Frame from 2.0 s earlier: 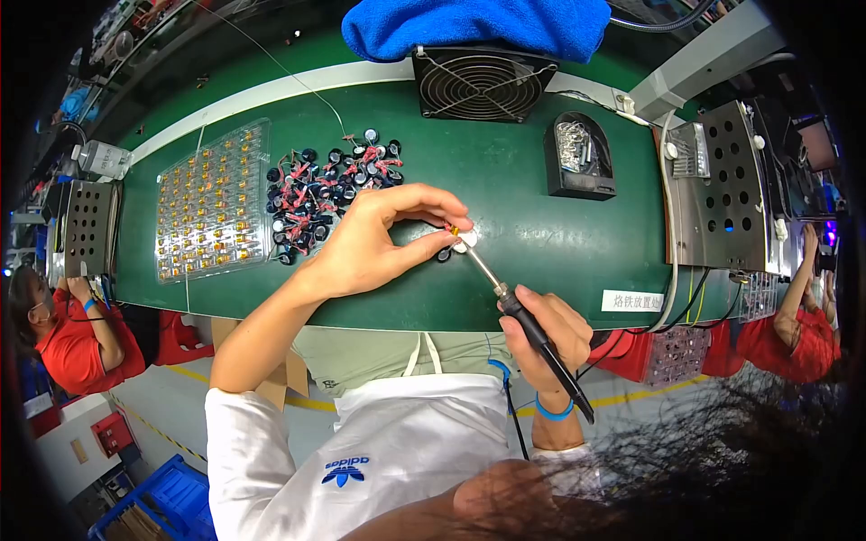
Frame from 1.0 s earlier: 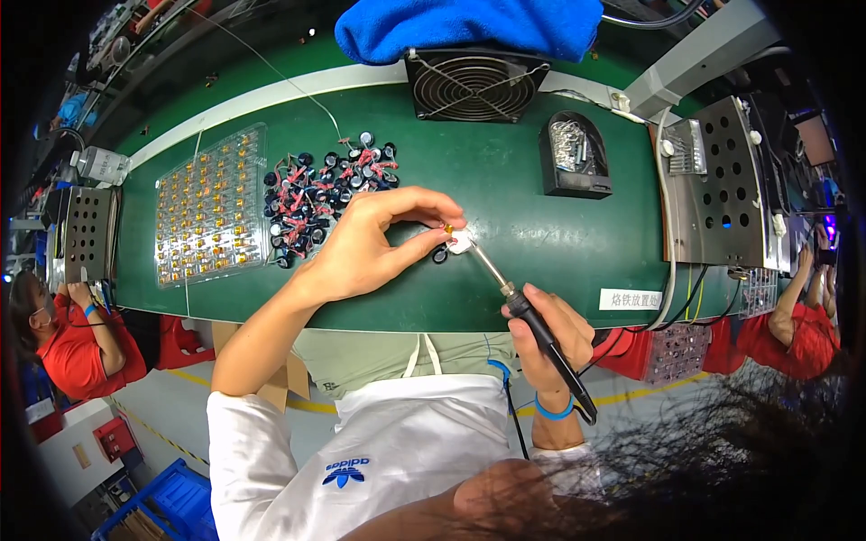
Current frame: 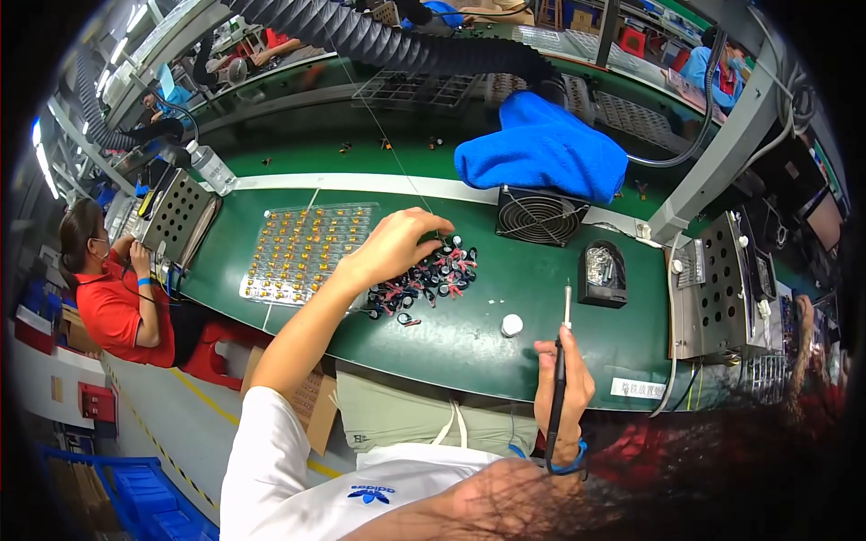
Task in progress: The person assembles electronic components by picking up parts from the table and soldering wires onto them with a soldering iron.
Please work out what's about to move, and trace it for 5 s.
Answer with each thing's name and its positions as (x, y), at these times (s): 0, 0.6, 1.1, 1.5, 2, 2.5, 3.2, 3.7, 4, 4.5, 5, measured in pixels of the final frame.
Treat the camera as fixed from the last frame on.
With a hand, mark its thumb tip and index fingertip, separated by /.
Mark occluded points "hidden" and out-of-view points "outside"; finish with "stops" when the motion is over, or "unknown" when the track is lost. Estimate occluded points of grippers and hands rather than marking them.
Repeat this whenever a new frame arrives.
soldering iron: (562, 365) (560, 373) (530, 355) (553, 351) (556, 354) (544, 356) (551, 393) stops
black round component with wires: (445, 238) (501, 337) stops
small yellow component: hidden hidden hidden hidden (350, 272) (352, 270) (505, 308) (504, 314) stops
left hand: (438, 242)/(448, 227) (493, 323)/(514, 316) (501, 318)/(511, 302) (350, 236)/(355, 222) (343, 280)/(350, 264) (349, 276)/(357, 258) (498, 315)/(507, 298) (499, 322)/(510, 308) stops
right hand: (546, 352)/(563, 324) (545, 357)/(561, 330) (515, 354)/(512, 335) (521, 357)/(527, 337) (525, 356)/(533, 333) (514, 357)/(526, 336) (539, 390)/(558, 366) (529, 388)/(547, 364) stops

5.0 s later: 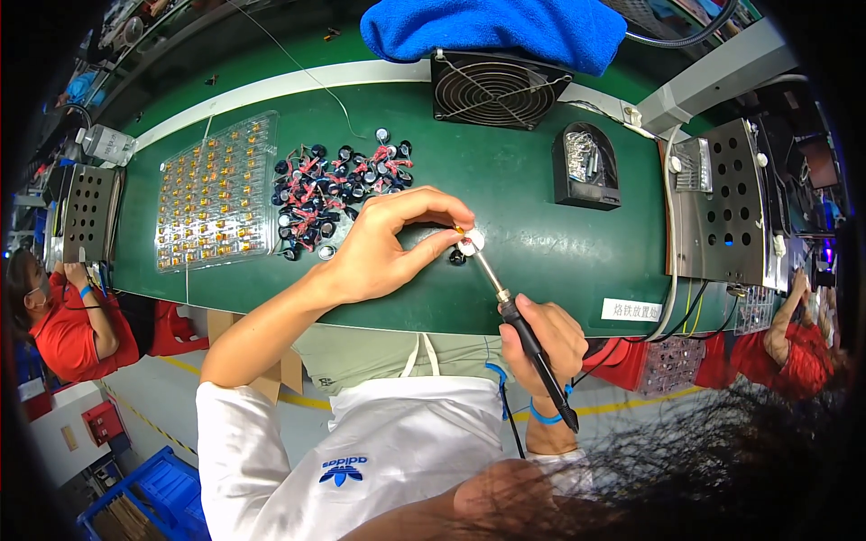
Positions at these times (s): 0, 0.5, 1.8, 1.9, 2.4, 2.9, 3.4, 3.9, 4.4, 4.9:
soldering iron: (521, 326) (520, 326) (540, 295) (542, 295) (554, 298) (532, 286) (508, 280) (530, 280) (530, 285) (545, 326)
black round component with wires: hidden hidden (356, 150) (356, 150) (426, 208) (458, 248) (456, 259) stops
small yellow component: hidden hidden hidden hidden hidden hidden hidden hidden (253, 228) (436, 210)
right hand: (503, 322)/(520, 293) (500, 323)/(519, 294) (517, 300)/(541, 259) (519, 299)/(543, 258) (527, 290)/(536, 261) (493, 284)/(509, 272) (480, 284)/(481, 272) (487, 287)/(501, 266) (487, 285)/(501, 265) (525, 338)/(545, 280)

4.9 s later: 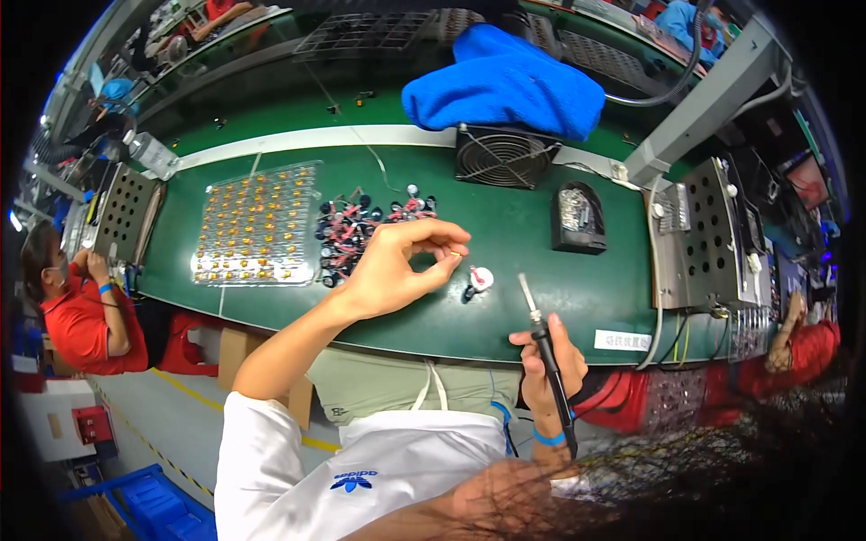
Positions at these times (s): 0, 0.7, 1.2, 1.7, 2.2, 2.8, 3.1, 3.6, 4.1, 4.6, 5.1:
soldering iron: (545, 349) (534, 353) (530, 352) (538, 353) (532, 353) (535, 351) (569, 320) (550, 310) (519, 315) (551, 326) (512, 305)
black round component with wires: (470, 292) (470, 292) (470, 292) (470, 292) (470, 292) (470, 292) (465, 290) (330, 133) hidden hidden hidden
small yellow component: (457, 253) (479, 278) (477, 272) (477, 271) (480, 273) (482, 273) (476, 272) hidden hidden hidden hidden
left hand: (453, 261)/(464, 237) (470, 281)/(483, 271) (469, 278)/(486, 264) (469, 277)/(487, 263) (472, 278)/(490, 261) (475, 277)/(494, 260) (465, 277)/(477, 265) (319, 138)/(320, 122) (392, 185)/(401, 170) (462, 275)/(468, 266) (467, 298)/(476, 287)
right hand: (528, 359)/(545, 311) (519, 348)/(535, 326) (513, 350)/(530, 326) (520, 353)/(539, 326) (516, 351)/(531, 326) (520, 352)/(536, 325) (548, 317)/(571, 288) (530, 304)/(549, 270) (499, 308)/(527, 273) (527, 317)/(537, 295) (493, 310)/(494, 282)

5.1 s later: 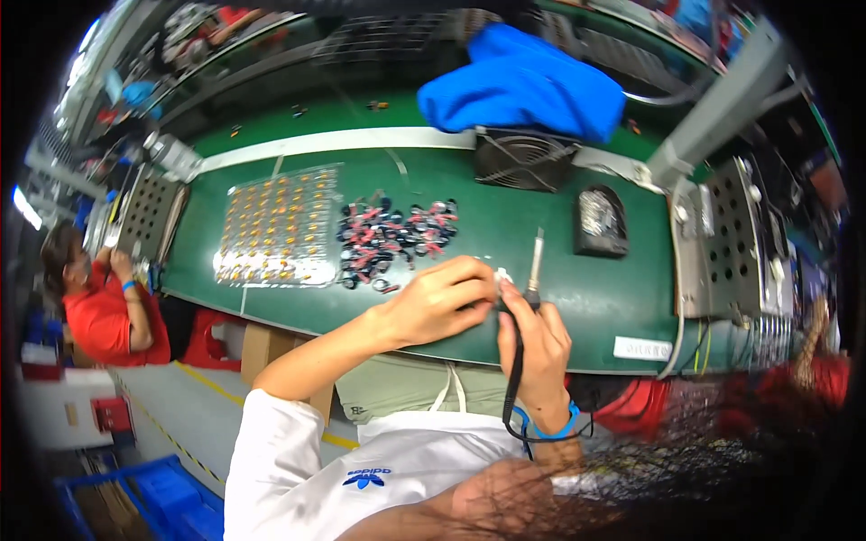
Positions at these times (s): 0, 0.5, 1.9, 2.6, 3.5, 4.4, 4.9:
soldering iron: (528, 311) (530, 314) (551, 316) (565, 362) (549, 357) stops
small yellow component: hidden hidden (294, 204) (490, 252) (497, 279) stops
left hand: (483, 303)/(492, 292) (471, 287)/(474, 267) (290, 217)/(294, 192) (484, 259)/(496, 247) (491, 285)/(508, 259) (490, 286)/(507, 264) (491, 283)/(506, 268)
right hand: (510, 316)/(510, 288) (513, 312)/(509, 282) (520, 319)/(529, 292) (548, 368)/(567, 327) (533, 354)/(548, 331) stops

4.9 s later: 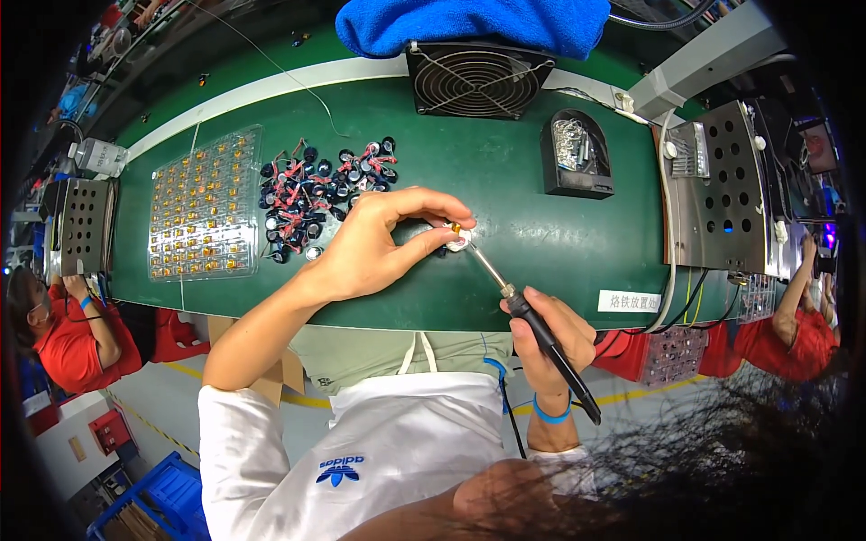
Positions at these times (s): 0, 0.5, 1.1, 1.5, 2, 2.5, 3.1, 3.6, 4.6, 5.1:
soldering iron: (530, 318) (527, 318) (528, 318) (537, 318) (530, 318) (529, 318) (537, 317) (526, 319) (558, 267) (552, 264)
small yellow component: (456, 227) (453, 227) (452, 227) (451, 228) (453, 228) (456, 227) (456, 230) (456, 230) (261, 47) (261, 47)
left hand: (445, 234)/(462, 214) (446, 234)/(464, 211) (443, 233)/(462, 208) (452, 239)/(465, 210) (447, 238)/(464, 204) (450, 238)/(472, 203) (450, 238)/(472, 205) (448, 238)/(471, 204) (253, 85)/(254, 63) (318, 157)/(329, 142)
right hand: (512, 318)/(526, 286) (507, 318)/(525, 286) (508, 318)/(524, 286) (516, 318)/(532, 284) (508, 318)/(524, 284) (507, 317)/(523, 284) (516, 317)/(530, 284) (507, 316)/(521, 285) (530, 261)/(553, 221) (526, 265)/(549, 226)

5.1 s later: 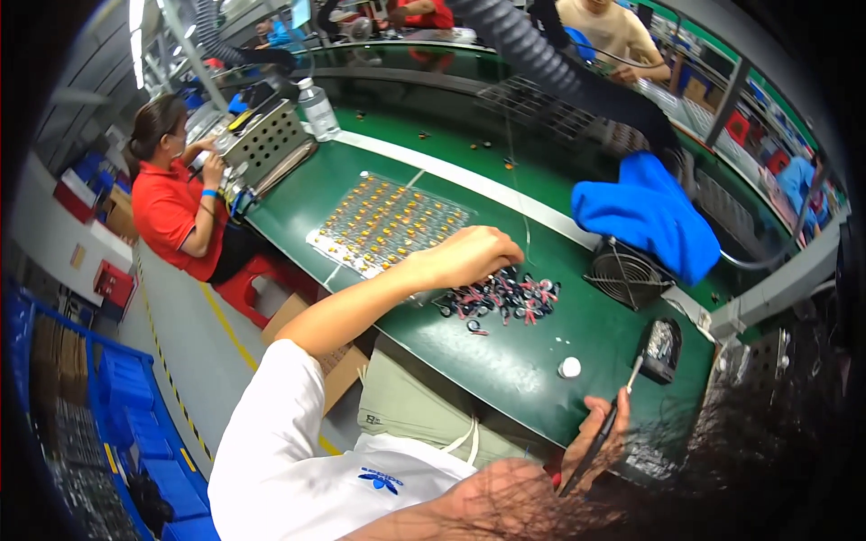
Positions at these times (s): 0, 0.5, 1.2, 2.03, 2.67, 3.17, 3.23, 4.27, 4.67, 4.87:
soldering iron: (613, 415) (634, 417) hidden hidden hidden (615, 469) (614, 456) (602, 423) (600, 411) (590, 409)
clear plastic bottle: (319, 111) (319, 111) (317, 109) (403, 62) (413, 59) (415, 40) (415, 40) hidden hidden hidden
black round component with wires: hidden hidden hidden hidden hidden hidden hidden (477, 246) (560, 363) (563, 370)
left hand: (504, 263)/(515, 258) (395, 163)/(396, 145) (330, 104)/(293, 88) (416, 63)/(394, 47) (413, 69)/(389, 50) (457, 183)/(463, 175) (465, 211)/(473, 202) (470, 251)/(478, 229) (544, 355)/(571, 352) (541, 365)/(571, 360)
right hand: (595, 410)/(623, 389) (611, 417)/(625, 398) (624, 378)/(620, 371) (632, 360)/(621, 359) (628, 365)/(617, 363) (596, 463)/(591, 457) (583, 460)/(586, 451) (578, 409)/(593, 396) (575, 399)/(590, 389) (569, 397)/(582, 389)

